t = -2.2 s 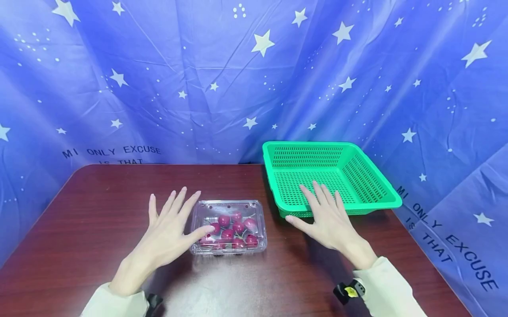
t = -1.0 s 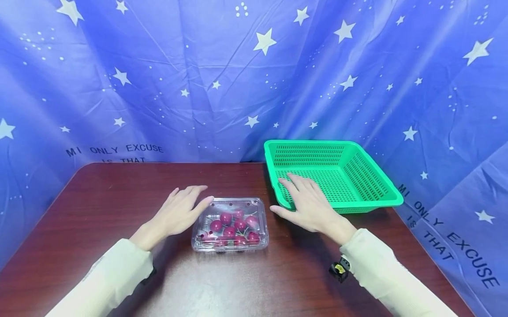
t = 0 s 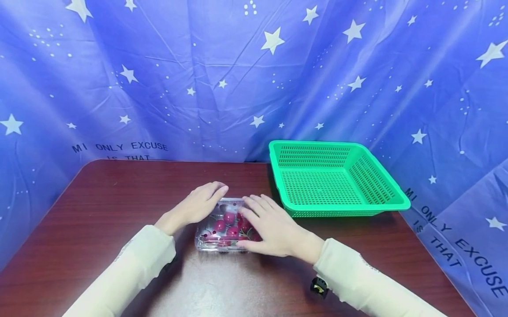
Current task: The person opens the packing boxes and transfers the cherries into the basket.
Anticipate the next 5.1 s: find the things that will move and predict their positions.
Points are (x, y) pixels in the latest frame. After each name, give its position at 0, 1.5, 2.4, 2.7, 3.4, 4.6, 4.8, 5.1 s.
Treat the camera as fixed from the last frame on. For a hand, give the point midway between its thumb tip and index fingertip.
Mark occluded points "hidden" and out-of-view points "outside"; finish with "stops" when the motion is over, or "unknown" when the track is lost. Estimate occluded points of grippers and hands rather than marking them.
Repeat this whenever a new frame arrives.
bunch of red cherries: (231, 228) (226, 230) (227, 228) (228, 228) (229, 226) (231, 220) stops
left hand: (233, 188) (235, 198) (229, 198) (227, 201) (223, 204) (220, 214) stops
right hand: (245, 226) (234, 239) (236, 236) (237, 236) (242, 233) (237, 232) stops

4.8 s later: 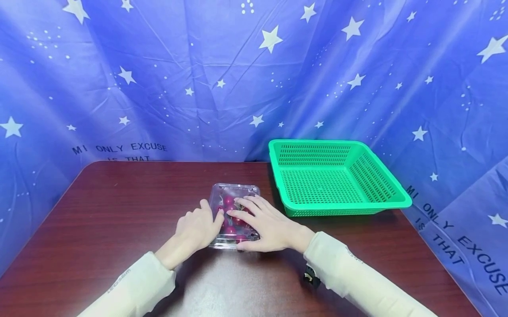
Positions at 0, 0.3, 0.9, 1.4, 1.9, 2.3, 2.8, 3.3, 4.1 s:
bunch of red cherries: (231, 218) (231, 218) (230, 219) (230, 219) (230, 218) (232, 217) (239, 217) (240, 217) (243, 217)
left hand: (220, 213) (219, 212) (219, 204) (222, 200) (222, 199) (222, 199) (244, 215) (249, 223) unknown

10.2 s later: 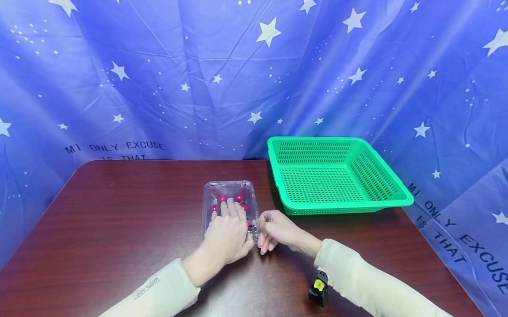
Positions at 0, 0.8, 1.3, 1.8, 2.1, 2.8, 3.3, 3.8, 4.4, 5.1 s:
clear plastic clamshell box: (230, 213) (230, 213) (230, 212) (230, 212) (229, 212) (228, 212) (225, 210) (218, 208) (212, 207) (204, 207)
left hand: (250, 219) (254, 219) (249, 214) (245, 212) (244, 209) (234, 202) (212, 202) (191, 205) (171, 210) (163, 220)

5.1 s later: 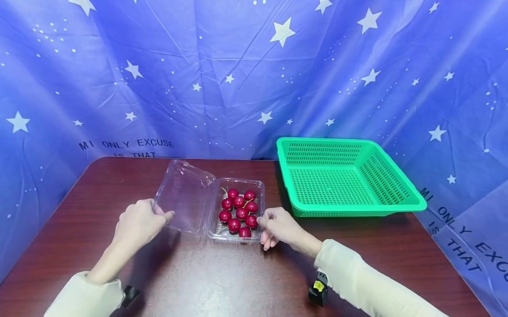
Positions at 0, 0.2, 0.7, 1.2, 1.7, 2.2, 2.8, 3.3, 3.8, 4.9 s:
left hand: (173, 218) (172, 220) (167, 228) (166, 234) (162, 233) (163, 234) (162, 234) (162, 225) (173, 208) (213, 206)

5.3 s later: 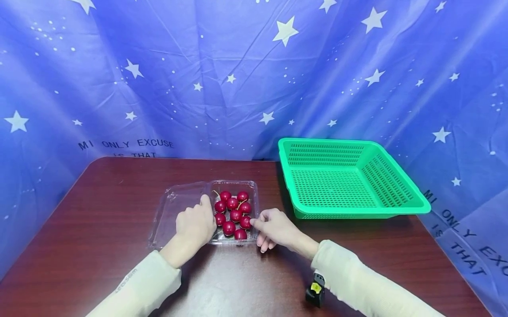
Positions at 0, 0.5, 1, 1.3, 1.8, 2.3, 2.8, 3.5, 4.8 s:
right hand: (260, 230) (261, 229) (262, 224) (264, 213) (257, 190) (240, 191) (230, 196) (229, 202) (230, 206)

